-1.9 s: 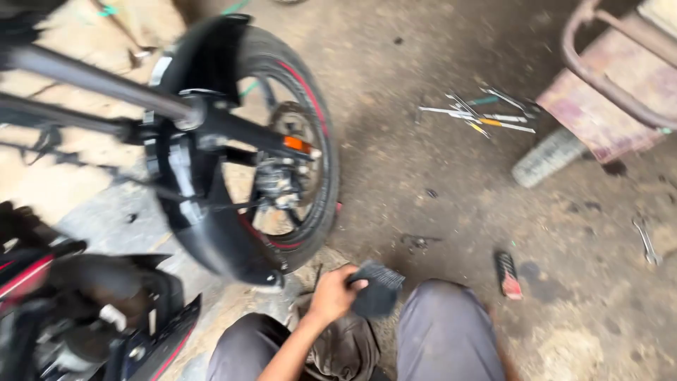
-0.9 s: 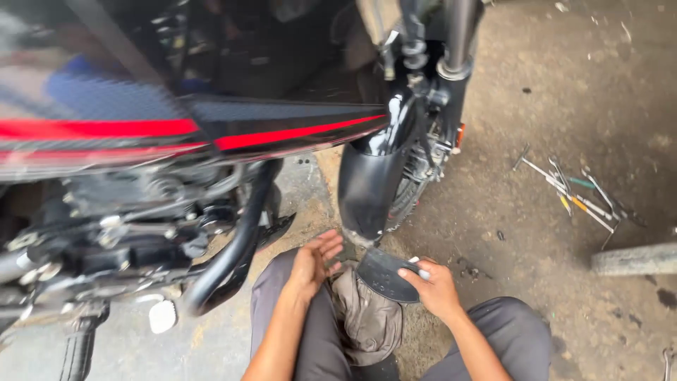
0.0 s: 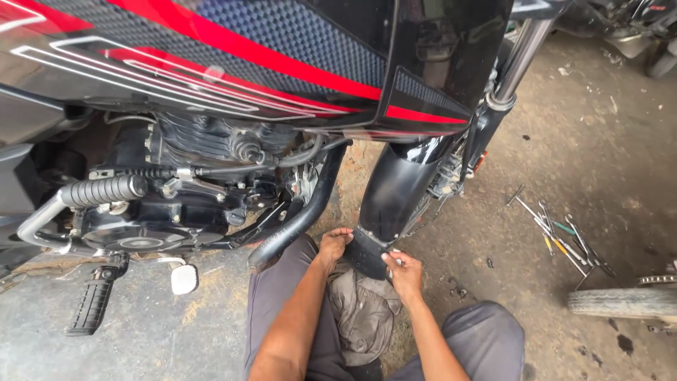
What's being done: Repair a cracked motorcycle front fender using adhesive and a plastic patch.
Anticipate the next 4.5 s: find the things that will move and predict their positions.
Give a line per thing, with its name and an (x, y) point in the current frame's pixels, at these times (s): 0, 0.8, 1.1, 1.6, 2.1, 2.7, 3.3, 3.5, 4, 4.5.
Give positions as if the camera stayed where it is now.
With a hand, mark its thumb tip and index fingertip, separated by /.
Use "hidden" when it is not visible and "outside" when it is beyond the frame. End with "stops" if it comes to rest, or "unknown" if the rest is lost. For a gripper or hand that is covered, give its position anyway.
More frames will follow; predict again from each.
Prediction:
black plastic patch: (367, 256) (357, 259) (355, 265) (354, 268) (361, 284) (353, 293) (360, 271) stops
small white adhesive bottle: (398, 261) (391, 261) (387, 265) (386, 264) (387, 283) (388, 305) (382, 290) stops
left hand: (353, 235)/(354, 233) (349, 279)/(344, 276) (362, 350)/(357, 342) outside/(328, 372) (372, 319)/(356, 293) (337, 293)/(337, 283) (373, 283)/(341, 256) (374, 274)/(346, 250) (382, 278)/(348, 251) (384, 282)/(345, 251)
right hand: (383, 256)/(386, 254) (376, 257)/(380, 262) (372, 260)/(377, 264) (373, 261)/(376, 264) (378, 279)/(377, 285) (377, 290)/(376, 286) (376, 273)/(381, 274) (376, 276)/(376, 276) stops

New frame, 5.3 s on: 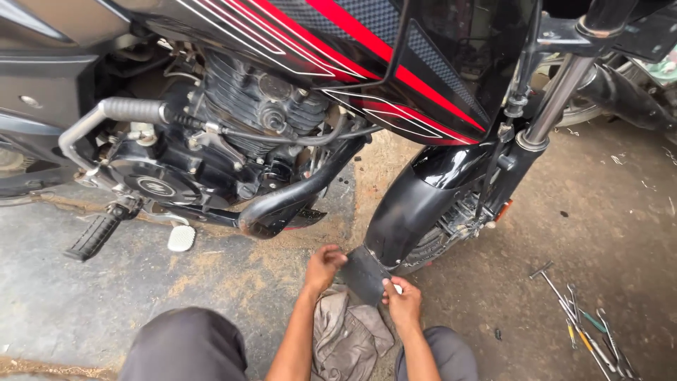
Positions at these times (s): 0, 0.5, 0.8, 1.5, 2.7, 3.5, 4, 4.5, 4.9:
black plastic patch: (364, 275) (368, 263) (370, 262) (357, 253) (360, 255) (409, 357) (434, 350) stops
small white adhesive bottle: (397, 288) (400, 280) (400, 276) (394, 282) (382, 278) hidden hidden hidden hidden
left hand: (350, 269)/(344, 254) (363, 245)/(359, 237) (367, 250)/(364, 239) (383, 266)/(361, 231) (362, 238)/(361, 233) (365, 278)/(368, 276) (362, 251)/(370, 255) (361, 246)/(370, 250) (360, 252)/(371, 253)
right hand: (382, 283)/(382, 281) (387, 266)/(389, 270) (389, 266)/(392, 266) (390, 260)/(386, 267) (386, 259)/(383, 262) (424, 343)/(431, 351) (385, 265)/(388, 262) (383, 260)/(388, 262) (380, 290)/(385, 294)

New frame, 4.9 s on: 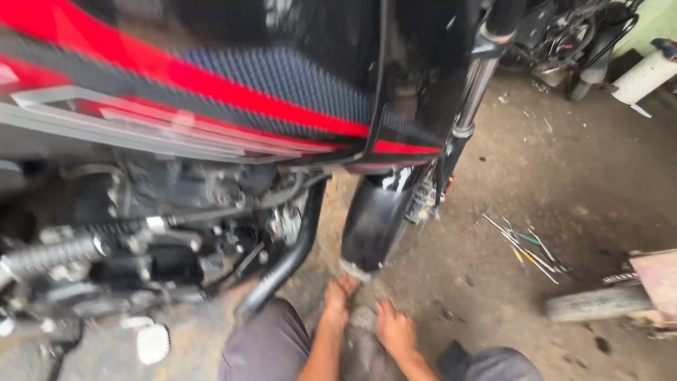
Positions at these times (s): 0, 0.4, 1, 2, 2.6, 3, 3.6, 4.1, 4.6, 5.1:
left hand: (341, 273)/(351, 268) (342, 271)/(348, 270) (344, 273)/(355, 267) (342, 269)/(354, 264) (331, 275)/(346, 270) (328, 276)/(345, 272) (327, 273)/(337, 271) (331, 280)/(335, 283) (330, 272)/(334, 273) (336, 261)/(346, 268)
right hand: (377, 304)/(382, 306) (378, 311)/(380, 311) (387, 290)/(390, 288) (373, 301)/(377, 302) (354, 282)/(361, 288) (359, 300)/(363, 303) (364, 304)/(366, 299) (349, 280)/(354, 285) (346, 279)/(348, 285) (350, 300)/(352, 310)

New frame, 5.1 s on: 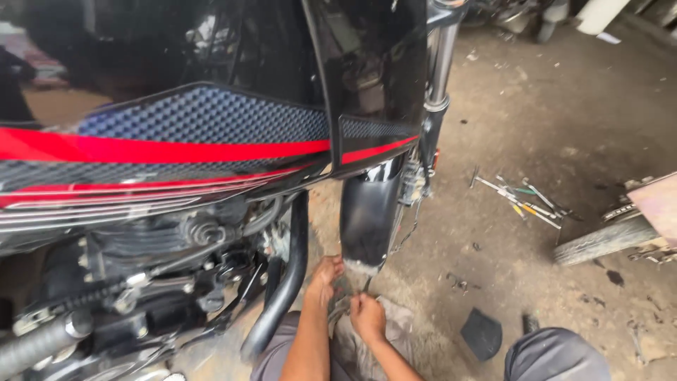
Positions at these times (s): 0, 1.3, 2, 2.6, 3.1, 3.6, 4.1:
right hand: (354, 286)/(357, 295) (376, 310)/(378, 318) (339, 260)/(339, 267) (349, 265)/(352, 272) (372, 274)/(372, 284) (343, 277)/(344, 282) (347, 269)/(352, 275)

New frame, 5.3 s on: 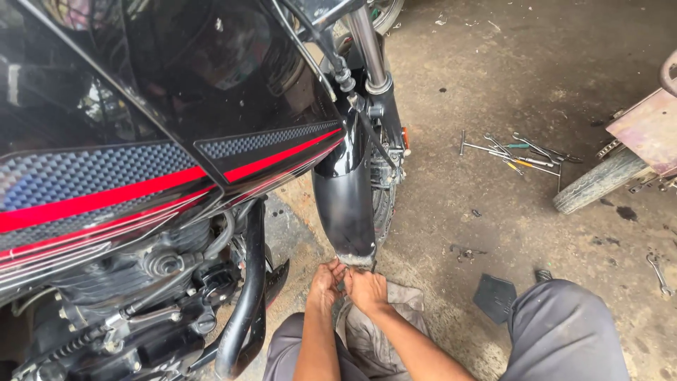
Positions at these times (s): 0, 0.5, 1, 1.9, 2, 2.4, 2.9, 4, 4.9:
small white adhesive bottle: hidden hidden (374, 276) (351, 296) (349, 298) (354, 292) (362, 282) (364, 286) (372, 294)
left hand: (335, 254)/(340, 257) (328, 259)/(338, 258) (339, 257)/(343, 260) (339, 250)/(342, 255) (335, 253)/(340, 255) (338, 259)/(342, 262) (336, 263)/(344, 265) (337, 261)/(346, 262) (344, 270)/(348, 270)
right hand: (346, 271)/(352, 274) (395, 283)/(392, 285) (373, 265)/(371, 272) (351, 298)/(352, 300) (351, 290)/(351, 293) (370, 279)/(362, 290) (369, 270)/(359, 276) (369, 277)/(363, 283) (374, 287)/(374, 293)

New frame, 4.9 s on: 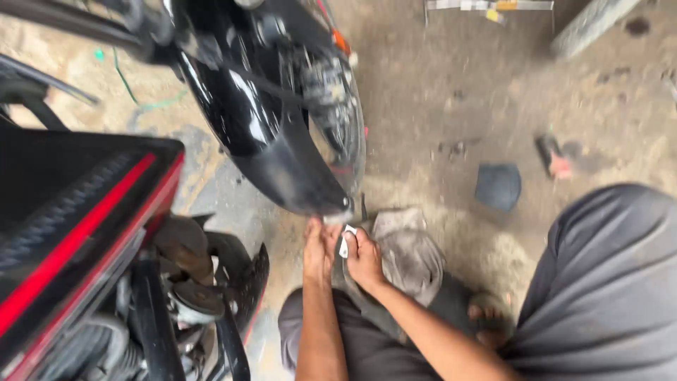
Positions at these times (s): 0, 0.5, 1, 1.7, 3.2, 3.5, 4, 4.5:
small white adhesive bottle: (346, 242) (350, 241) (339, 239) (339, 225) (329, 229) (337, 239) (314, 206) (317, 228)
left hand: (314, 221)/(319, 219) (316, 221)/(323, 212) (310, 209)/(316, 200) (313, 210)/(319, 205) (309, 213)/(319, 209) (301, 212)/(311, 204) (286, 185)/(298, 180) (282, 196)/(296, 202)
right hand: (345, 235)/(348, 239) (348, 245)/(348, 246) (345, 216)/(345, 223) (345, 220)/(344, 226) (338, 223)/(339, 227) (339, 235)/(338, 229) (313, 199)/(318, 205) (313, 222)/(315, 224)

